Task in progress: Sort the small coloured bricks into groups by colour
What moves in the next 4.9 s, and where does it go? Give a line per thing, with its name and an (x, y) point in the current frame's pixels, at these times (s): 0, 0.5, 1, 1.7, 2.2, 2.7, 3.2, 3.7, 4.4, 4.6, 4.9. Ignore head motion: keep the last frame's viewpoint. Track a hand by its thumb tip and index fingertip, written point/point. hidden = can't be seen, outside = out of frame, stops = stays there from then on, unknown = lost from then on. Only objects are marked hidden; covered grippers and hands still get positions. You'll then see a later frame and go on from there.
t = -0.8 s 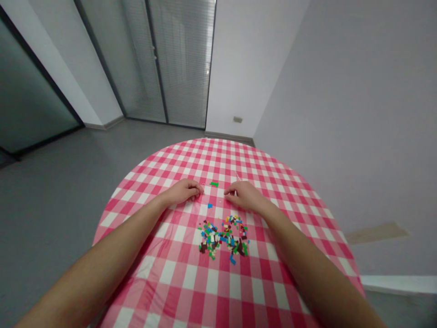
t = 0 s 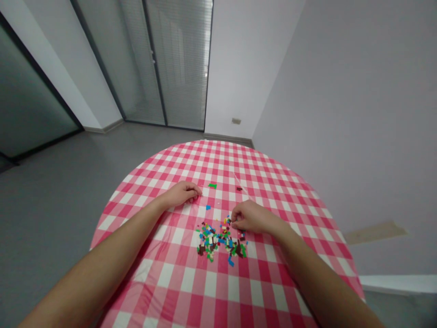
small green brick: (231, 223) (223, 211) (209, 189) (210, 191) (210, 190) (210, 188) (212, 188) (211, 187) hidden hidden hidden
left hand: (197, 194)/(201, 196) (198, 195)/(201, 196) (198, 194)/(201, 196) (198, 194)/(201, 196) (198, 194)/(201, 196) (198, 194)/(201, 196) (197, 194)/(201, 197) (198, 194)/(201, 196) (208, 202)/(209, 201) stops
right hand: (235, 224)/(233, 226) (227, 211)/(224, 215) (211, 191)/(210, 191) (216, 188)/(213, 176) (213, 189)/(208, 185) (213, 189)/(211, 189) (213, 190)/(213, 192) (211, 187)/(212, 189) (246, 222)/(242, 224) (239, 223)/(236, 224) (238, 221)/(236, 226)

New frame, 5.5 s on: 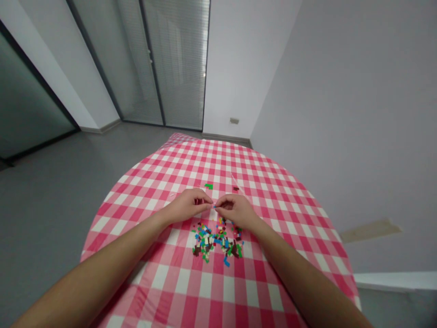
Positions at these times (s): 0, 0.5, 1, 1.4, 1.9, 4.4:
small blue brick: (214, 206) (205, 204) (202, 204) stops
left hand: (211, 205)/(213, 206) (205, 202)/(207, 201) (198, 204)/(203, 203) (198, 210)/(206, 207) (199, 205)/(206, 203) (200, 203)/(202, 204)
right hand: (216, 209)/(215, 209) (216, 206)/(219, 205) (224, 218)/(221, 222) (224, 219)/(224, 223) (227, 219)/(224, 220) (250, 201)/(247, 203)

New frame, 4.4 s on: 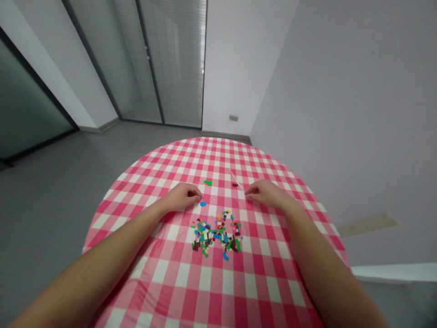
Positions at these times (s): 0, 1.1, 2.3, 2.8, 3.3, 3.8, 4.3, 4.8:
small yellow brick: hidden hidden hidden hidden (231, 214) (231, 214) (231, 207) (215, 202)
left hand: (200, 199)/(202, 200) (200, 198)/(202, 200) (208, 197)/(210, 200) (193, 192)/(196, 194) (193, 192)/(198, 193) (195, 191)/(198, 194) (195, 189)/(197, 192) (212, 199)/(213, 201)
right hand: (249, 196)/(246, 199) (236, 215)/(230, 213) (216, 200)/(225, 197) (235, 214)/(233, 214) (238, 213)/(236, 217) (237, 212)/(237, 217) (235, 208)/(233, 210) (216, 205)/(219, 202)

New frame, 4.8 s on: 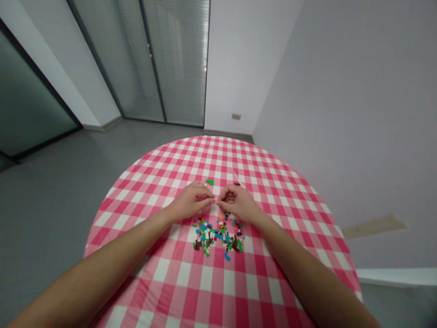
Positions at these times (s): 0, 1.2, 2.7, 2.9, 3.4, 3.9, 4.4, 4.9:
small yellow brick: (216, 201) (194, 186) (191, 185) stops
small yellow brick: hidden (220, 217) (217, 215) (216, 213) (219, 199) (214, 203) (186, 181) (187, 183)
left hand: (214, 199)/(215, 201) (192, 187)/(195, 188) (191, 186)/(195, 184) (189, 182)/(193, 181) (209, 197)/(213, 196) (215, 204)/(215, 207) (186, 179)/(187, 182) (184, 182)/(188, 182)
right hand: (218, 204)/(221, 201) (220, 205)/(221, 204) (219, 214)/(216, 214) (220, 216)/(215, 215) (220, 200)/(226, 197) (215, 205)/(223, 204) (220, 202)/(223, 201) (221, 202)/(223, 201)

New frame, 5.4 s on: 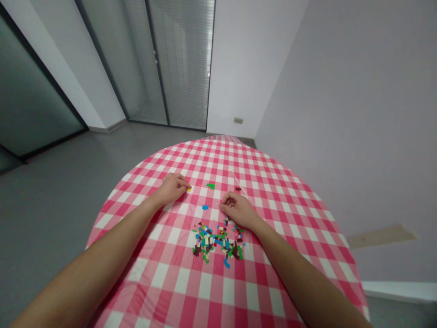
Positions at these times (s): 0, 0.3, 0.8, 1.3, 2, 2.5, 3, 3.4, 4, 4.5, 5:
small green brick: hidden hidden (196, 228) (198, 227) (199, 222) (199, 203) (198, 203) (202, 198) (205, 192) (204, 193) (207, 189)
left hand: (184, 187)/(191, 188) (183, 187)/(191, 187) (188, 228)/(194, 233) (191, 228)/(191, 233) (192, 221)/(192, 227) (195, 203)/(197, 207) (196, 204)/(197, 208) (198, 198)/(199, 202) (202, 193)/(204, 195) (197, 195)/(204, 198) (203, 195)/(207, 195)

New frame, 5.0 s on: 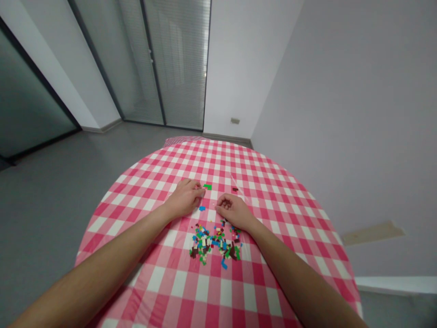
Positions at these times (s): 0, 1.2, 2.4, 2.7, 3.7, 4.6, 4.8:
left hand: (200, 195)/(204, 196) (201, 201)/(204, 202) (200, 208)/(204, 214) (200, 209)/(205, 214) (199, 199)/(203, 203) (200, 197)/(199, 202) (203, 195)/(204, 197)
right hand: (217, 209)/(218, 208) (220, 204)/(220, 204) (234, 223)/(225, 225) (233, 225)/(227, 226) (222, 204)/(218, 205) stops

